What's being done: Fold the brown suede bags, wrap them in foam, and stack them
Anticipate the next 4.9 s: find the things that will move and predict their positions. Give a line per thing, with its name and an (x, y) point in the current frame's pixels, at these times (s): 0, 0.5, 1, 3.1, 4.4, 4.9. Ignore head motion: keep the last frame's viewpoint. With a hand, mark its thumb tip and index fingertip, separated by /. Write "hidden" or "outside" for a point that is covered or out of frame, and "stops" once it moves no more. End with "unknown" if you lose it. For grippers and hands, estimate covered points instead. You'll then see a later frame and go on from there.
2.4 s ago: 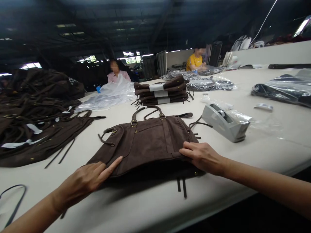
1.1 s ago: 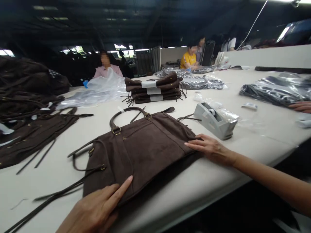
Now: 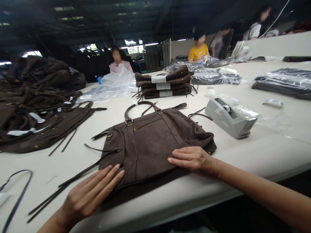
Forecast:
brown suede handbag: (153, 148) (150, 151) (153, 141) (146, 133) (161, 131) (161, 129)
right hand: (183, 160)/(172, 160) (179, 162)/(170, 162) (162, 166)/(156, 162) (177, 141)/(183, 129) (193, 132)/(193, 134) (192, 138)/(188, 138)

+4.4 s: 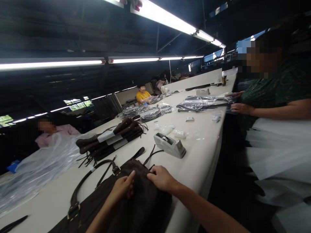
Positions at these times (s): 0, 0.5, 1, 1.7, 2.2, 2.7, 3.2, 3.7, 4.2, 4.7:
brown suede handbag: (114, 206) (117, 201) (112, 195) (112, 194) (113, 195) (115, 194) (112, 198) (109, 205) (108, 208) (110, 213)
left hand: (135, 169)/(131, 185) (137, 180)/(134, 180) (133, 186)/(131, 184) (127, 189)/(127, 180) (124, 188)/(123, 179) (125, 190)/(123, 180) (115, 188)/(109, 182) (110, 195)/(108, 187) (134, 191)/(133, 179) (140, 193)/(135, 180)
right hand: (149, 179)/(149, 181) (151, 184)/(148, 187) (139, 170)/(138, 171) (138, 174)/(135, 176) (127, 183)/(130, 182) (123, 191)/(127, 185) (123, 199)/(127, 197) (141, 182)/(144, 180) (137, 191)/(139, 190) (143, 199)/(144, 198)

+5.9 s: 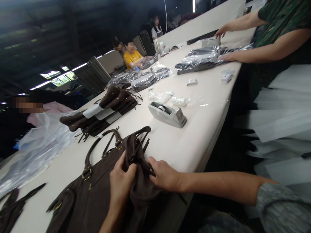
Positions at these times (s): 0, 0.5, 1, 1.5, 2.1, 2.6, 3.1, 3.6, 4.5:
brown suede handbag: (106, 188) (108, 184) (106, 187) (104, 187) (105, 195) (105, 196) (103, 193) (108, 191) (105, 209)
left hand: (134, 164)/(128, 152) (139, 171)/(131, 153) (132, 180)/(134, 158) (145, 172)/(139, 156) (162, 200)/(161, 195) (162, 201)/(159, 190) (165, 198)/(155, 211) (169, 203)/(166, 215) (173, 226)/outside
right hand: (150, 176)/(148, 168) (148, 166)/(148, 159) (145, 161)/(143, 160) unknown

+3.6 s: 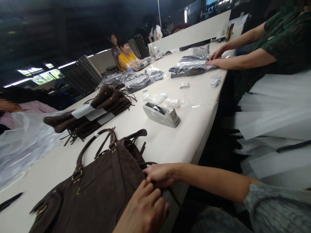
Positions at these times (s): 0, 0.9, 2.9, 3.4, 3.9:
brown suede handbag: (100, 193) (96, 214) outside (96, 227) (115, 203)
left hand: (164, 200)/(161, 212) (168, 223)/(169, 232) outside outside/(126, 224) (154, 201)/(156, 186)
right hand: (148, 186)/(145, 182) (126, 152)/(128, 143) (136, 201)/(133, 176) unknown

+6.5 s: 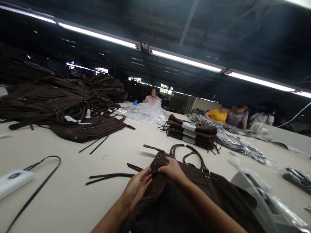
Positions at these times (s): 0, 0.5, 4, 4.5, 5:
brown suede handbag: (184, 204) (183, 194) (183, 210) (182, 216) (188, 215)
left hand: (148, 170)/(154, 169) (156, 164)/(160, 162) (145, 195)/(140, 187) unknown
right hand: (161, 171)/(157, 163) (162, 171)/(158, 162) (149, 167)/(144, 166) (147, 164)/(147, 163) (148, 163)/(145, 163)

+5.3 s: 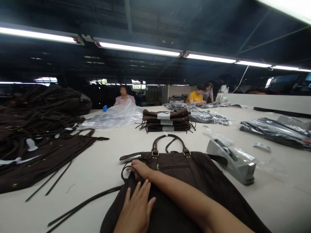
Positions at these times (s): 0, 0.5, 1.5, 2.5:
brown suede handbag: (174, 195) (171, 213) (182, 213) (182, 208)
left hand: (148, 203)/(147, 187) (143, 210)/(137, 196) outside/(139, 230) outside
right hand: (131, 173)/(128, 172) (140, 168)/(141, 155) outside/(234, 232) outside

